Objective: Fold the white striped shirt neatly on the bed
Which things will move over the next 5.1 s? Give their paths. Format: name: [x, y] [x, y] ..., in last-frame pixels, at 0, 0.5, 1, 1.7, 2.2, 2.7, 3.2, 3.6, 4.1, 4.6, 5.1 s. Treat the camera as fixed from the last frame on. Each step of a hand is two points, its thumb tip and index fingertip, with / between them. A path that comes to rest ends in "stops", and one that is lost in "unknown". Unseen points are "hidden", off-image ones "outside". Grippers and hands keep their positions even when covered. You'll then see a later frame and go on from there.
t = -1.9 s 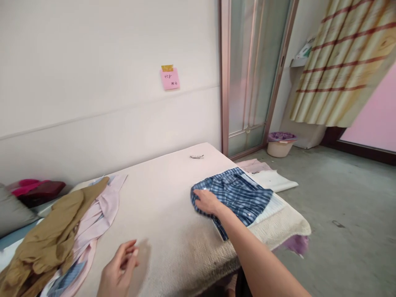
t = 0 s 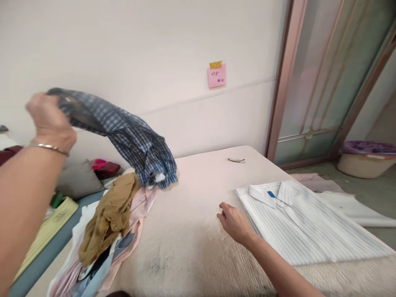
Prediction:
white striped shirt: [306, 221] [306, 221] [304, 221] [300, 223] [302, 224] [300, 224] [301, 224] [301, 224] [244, 196] [231, 209] [231, 216]
right hand: [221, 214]/[221, 213] [222, 218]/[222, 218] [240, 205]/[241, 203] [258, 200]/[263, 205] [266, 203]/[266, 200] [259, 203]/[265, 203] [257, 204]/[264, 203] [260, 206]/[262, 204] [222, 203]/[219, 199] [226, 249]/[228, 254] [233, 218]/[212, 202]

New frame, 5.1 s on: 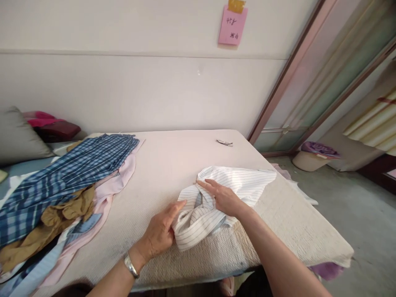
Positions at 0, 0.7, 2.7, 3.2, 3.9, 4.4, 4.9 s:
white striped shirt: [220, 198] [189, 221] hidden [302, 261] [209, 205] [206, 204] [197, 209]
left hand: [172, 226]/[186, 207] [92, 213]/[103, 219] [172, 137]/[172, 152] [178, 90]/[178, 103] [108, 243]/[123, 216] [117, 248]/[132, 226] [108, 254]/[119, 232]
right hand: [219, 199]/[199, 182] [247, 179]/[232, 176] unknown

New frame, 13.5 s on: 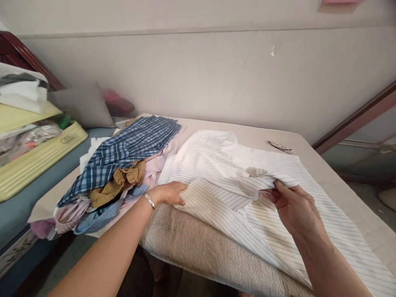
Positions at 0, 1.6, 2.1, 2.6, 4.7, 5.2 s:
white striped shirt: [247, 190] [220, 185] [219, 184] [225, 190] [230, 185] [231, 186]
right hand: [274, 181]/[275, 179] [279, 154]/[283, 151] [282, 154]/[291, 152] [307, 191]/[318, 183] [379, 295]/[356, 278] [385, 289]/[382, 293]

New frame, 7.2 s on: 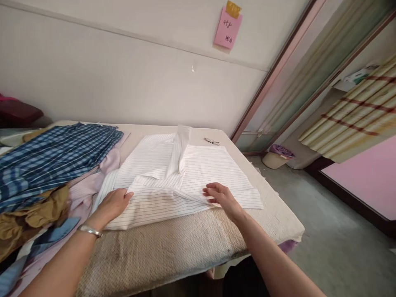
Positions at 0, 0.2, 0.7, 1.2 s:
right hand: [208, 185]/[207, 184] [224, 200]/[225, 189] [201, 205]/[202, 193] [247, 189]/[244, 188]

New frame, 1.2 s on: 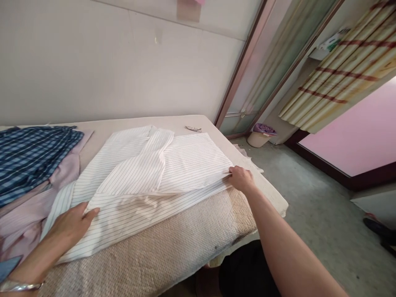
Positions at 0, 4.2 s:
left hand: [96, 206]/[89, 217] [64, 254]/[53, 263]
right hand: [232, 177]/[229, 176] [237, 172]/[241, 174]

